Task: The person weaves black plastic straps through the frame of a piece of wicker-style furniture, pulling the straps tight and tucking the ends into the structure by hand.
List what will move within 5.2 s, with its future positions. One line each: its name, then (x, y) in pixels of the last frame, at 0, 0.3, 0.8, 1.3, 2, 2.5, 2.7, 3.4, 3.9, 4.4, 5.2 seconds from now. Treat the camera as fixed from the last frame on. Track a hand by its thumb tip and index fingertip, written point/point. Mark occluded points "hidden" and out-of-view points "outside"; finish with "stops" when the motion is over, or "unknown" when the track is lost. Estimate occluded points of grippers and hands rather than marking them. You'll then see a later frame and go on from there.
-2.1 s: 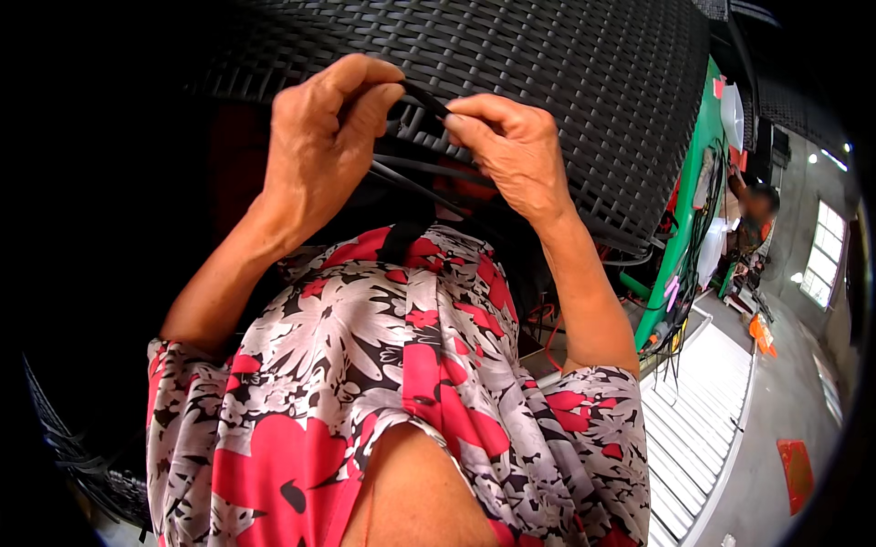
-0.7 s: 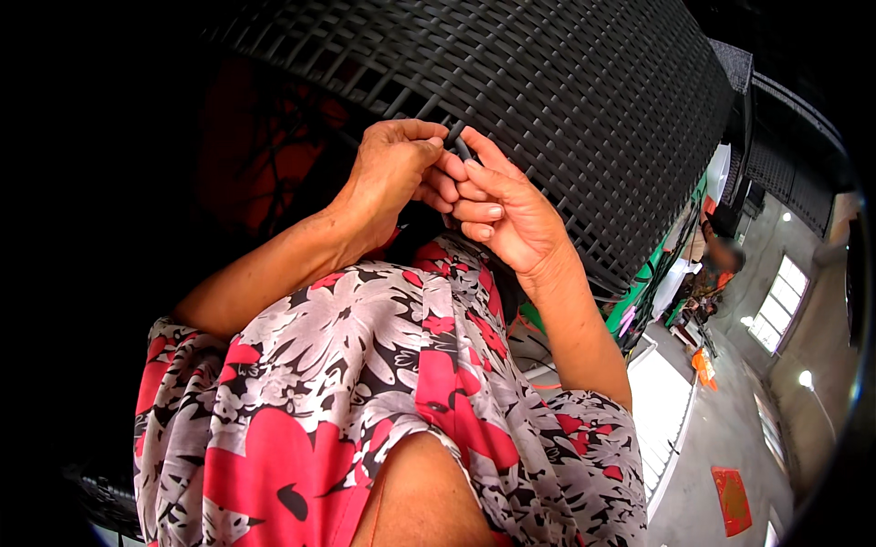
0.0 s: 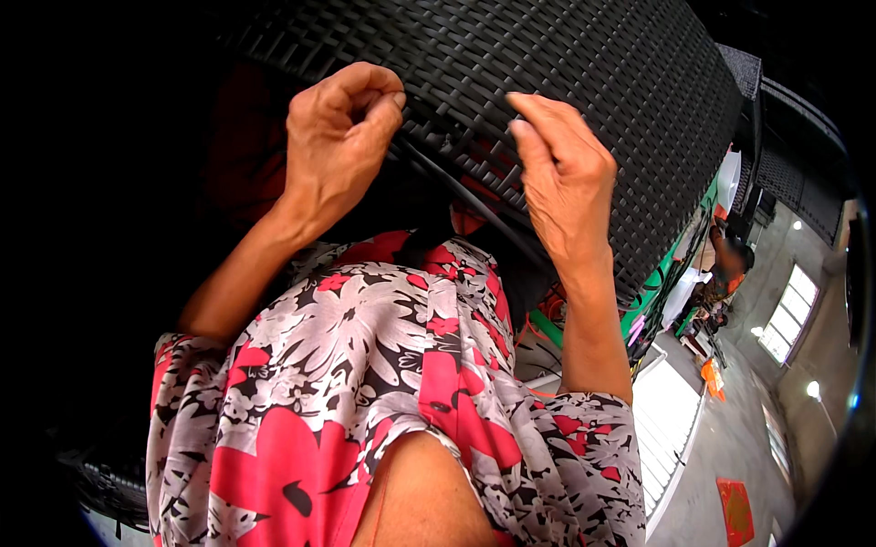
long black plastic strap: (431, 115) (421, 98) (428, 115) (388, 91) (379, 91) (337, 75) (345, 70) (335, 71) (307, 50) (291, 50) (263, 35)
left hand: (396, 100)/(400, 99) (388, 90)/(393, 77) (419, 107)/(426, 121) (374, 96)/(386, 94) (368, 91)/(380, 95) (317, 67)/(332, 68) (319, 69)/(332, 64) (321, 68)/(329, 69) (273, 44)/(294, 44) (270, 52)/(281, 59) (252, 38)/(270, 45)
right hand: (514, 126)/(514, 95) (447, 126)/(446, 122) (451, 122)/(450, 120) (399, 98)/(397, 91) (394, 89)/(404, 81) (357, 80)/(350, 71) (369, 80)/(374, 76) (359, 61)/(364, 56) (330, 51)/(334, 53) (312, 45)/(317, 41) (272, 29)/(279, 26)

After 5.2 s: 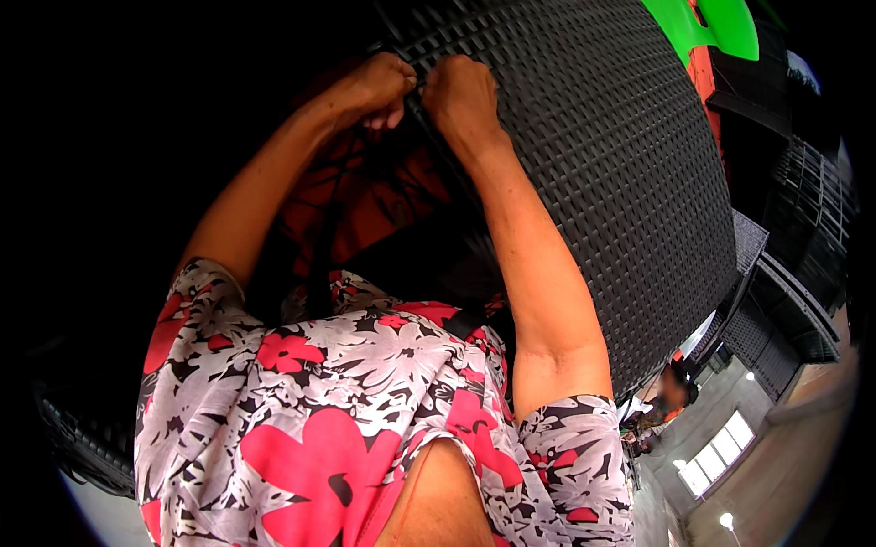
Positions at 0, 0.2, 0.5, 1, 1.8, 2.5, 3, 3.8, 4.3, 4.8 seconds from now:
long black plastic strap: (420, 83) (421, 87) (424, 87) (423, 84) (420, 95) (419, 30) (421, 20) (591, 160) (508, 140) (512, 66)
left hand: (411, 80)/(418, 94) (416, 77)/(416, 92) (414, 77)/(415, 88) (418, 76)/(417, 81) (409, 82)/(406, 90) (416, 66)/(411, 79) (408, 52)/(406, 52) (637, 129)/(615, 131) (399, 80)/(410, 71) (473, 112)/(471, 60)
right hand: (431, 85)/(436, 85) (431, 79)/(436, 80) (435, 93)/(439, 95) (434, 96)/(441, 89) (476, 189)/(483, 153) (485, 194)/(496, 154) (512, 235)/(530, 203) (564, 248)/(593, 202) (519, 163)/(498, 168) (516, 96)/(480, 104)

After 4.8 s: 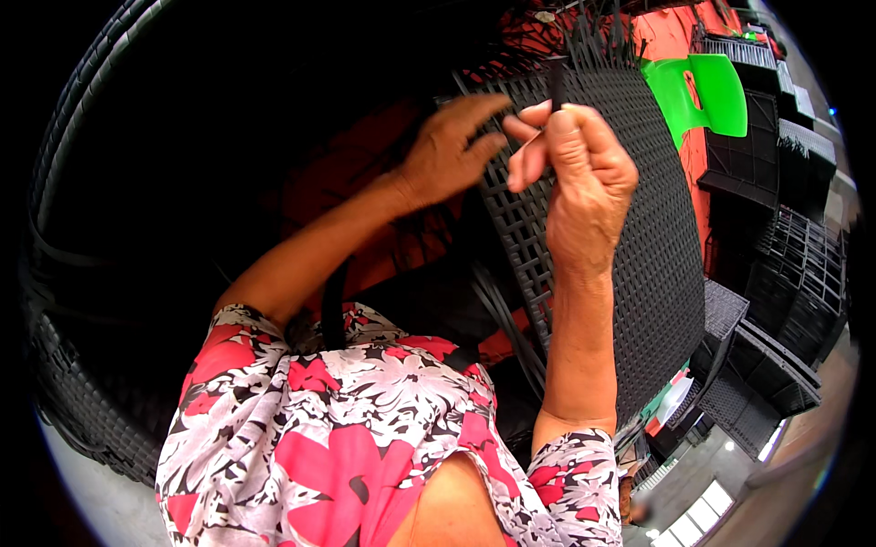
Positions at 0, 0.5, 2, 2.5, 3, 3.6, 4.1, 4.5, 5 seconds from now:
long black plastic strap: (556, 85) (483, 133) (465, 104) (461, 134) (447, 79) (449, 93) (413, 88) (404, 66) (384, 46)
left hand: (499, 144)/(505, 98) (472, 224)/(489, 213) (423, 67)/(426, 72) (453, 113)/(452, 113) outside (444, 97)/(435, 80) (421, 79)/(415, 74) (406, 52)/(401, 49) (380, 30)/(367, 33)
right hand: (557, 107)/(525, 113) (490, 128)/(488, 130) (492, 134)/(492, 134) (473, 122)/(471, 127) (525, 118)/(524, 104) (515, 112)/(510, 101) (576, 348)/(582, 342) (553, 387)/(578, 380) (554, 378)/(577, 373)

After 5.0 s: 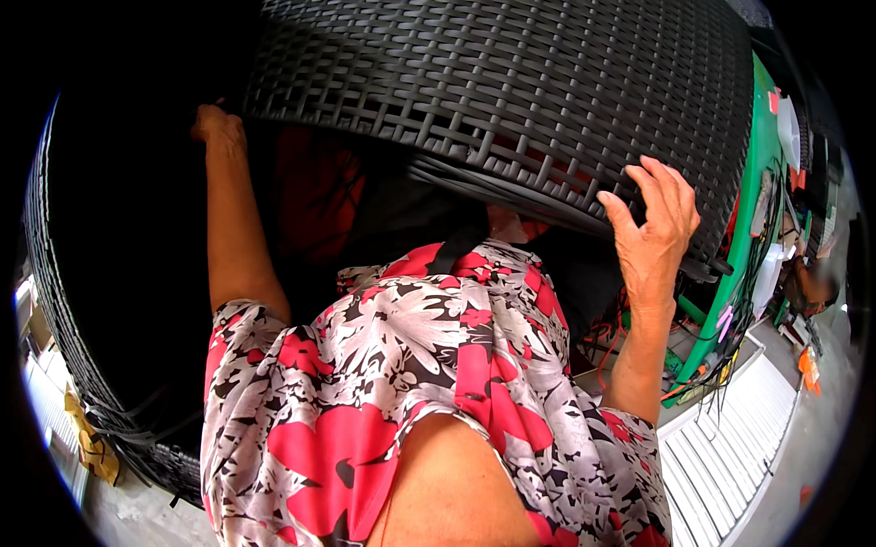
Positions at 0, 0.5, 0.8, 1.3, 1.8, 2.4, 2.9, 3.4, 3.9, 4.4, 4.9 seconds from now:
black woven wicker furniture piece: (541, 75) (541, 75) (541, 75) (541, 75) (541, 75) (541, 75) (570, 23) (579, 12) outside outside (563, 20)
long black plastic strap: (223, 101) (232, 100) (233, 107) hidden hidden hidden (163, 99) outside outside (200, 6) (233, 18)
left hand: (204, 103)/(207, 110) (220, 94)/(220, 96) (219, 97)/(221, 97) (217, 93)/(225, 93) (190, 104)/(183, 107) (214, 92)/(225, 90) (193, 85)/(204, 85) (162, 89)/(180, 84) unknown
right hand: (602, 197)/(625, 171) (529, 159)/(541, 144) (526, 136)/(541, 134) (610, 219)/(626, 207) (635, 268)/(642, 272) (731, 286)/(732, 281) (727, 234)/(712, 204) (725, 239)/(731, 221) (793, 195)/(783, 180) (771, 223)/(776, 225) (768, 255)/(774, 246)

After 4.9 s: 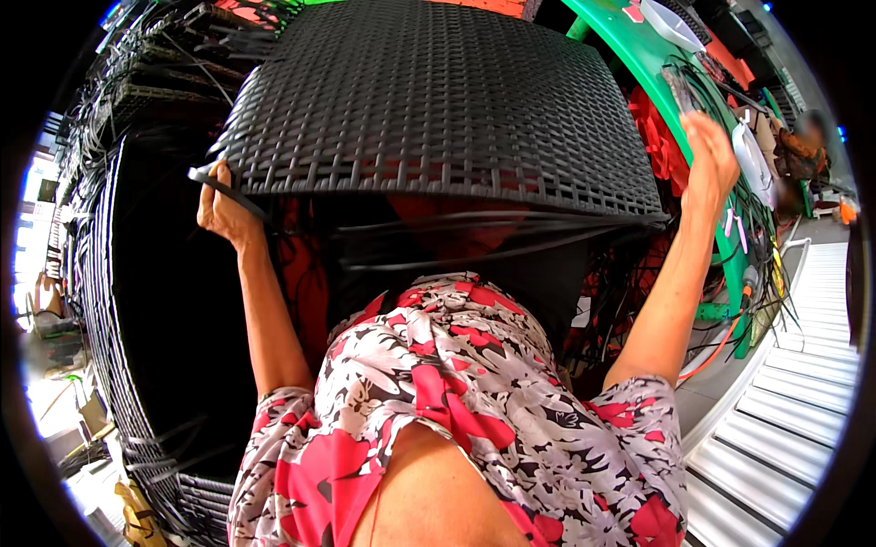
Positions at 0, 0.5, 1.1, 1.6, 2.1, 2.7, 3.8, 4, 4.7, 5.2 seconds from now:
black woven wicker furniture piece: (424, 89) (434, 101) (424, 113) (401, 116) (370, 103) (375, 101) (395, 66) (382, 56) (419, 76) (420, 80)
long black plastic strap: (216, 183) (224, 157) (183, 160) (165, 184) (131, 181) (131, 181) hidden hidden hidden hidden
left hand: (224, 164)/(226, 158) (213, 165)/(216, 162) (191, 175)/(191, 170) (191, 169)/(194, 174) (208, 203)/(216, 203) (253, 169)/(237, 167) (306, 153)/(303, 151) (316, 149)/(313, 145) (342, 139)/(384, 141) (431, 160)/(460, 158)
right hand: (689, 127)/(691, 116) (695, 216)/(671, 212) (698, 230)/(676, 232) (712, 243)/(691, 236) (508, 206)/(517, 169) (464, 212)/(437, 180) (206, 164)/(213, 129) (222, 135)/(226, 108) (321, 113)/(319, 76) (419, 138)/(415, 93)

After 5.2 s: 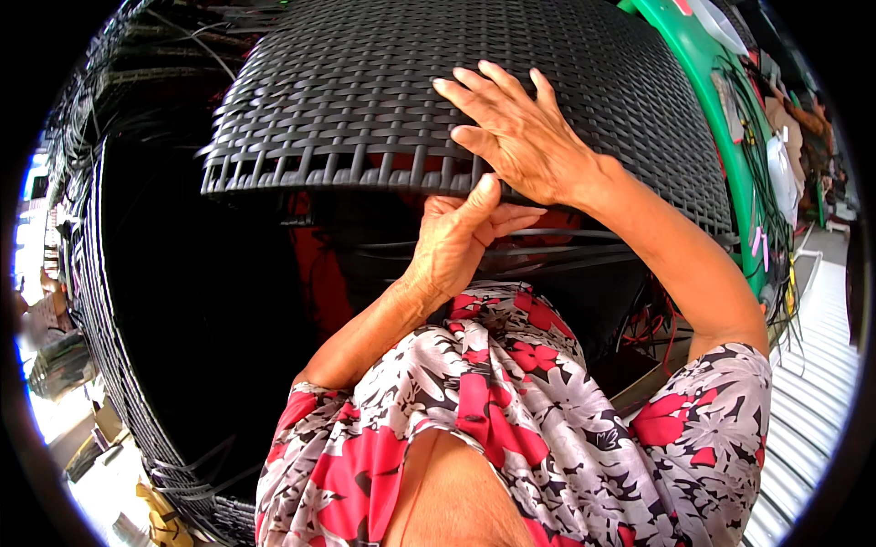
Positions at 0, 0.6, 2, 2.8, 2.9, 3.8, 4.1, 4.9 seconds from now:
black woven wicker furniture piece: (458, 68) (483, 60) (490, 87) (529, 101) (556, 97) (693, 137) (690, 131) (708, 153)
bunch of black plastic straps: (554, 249) (554, 249) (554, 249) (554, 249) (554, 249) (554, 249) (594, 249) (583, 243)
left hand: (473, 171)/(502, 165) (467, 156)/(475, 158) (579, 199)/(590, 191) (585, 203)/(597, 202) (583, 205)/(596, 204) (685, 258)/(694, 224) (709, 245)/(701, 227) (694, 241)/(686, 237)
right hand: (457, 139)/(451, 82) (421, 74)/(430, 29) (565, 118)/(569, 76) (646, 126)/(645, 106) (689, 125)/(664, 118) (698, 287)/(712, 276) (714, 269)/(737, 252) (696, 262)/(706, 250)

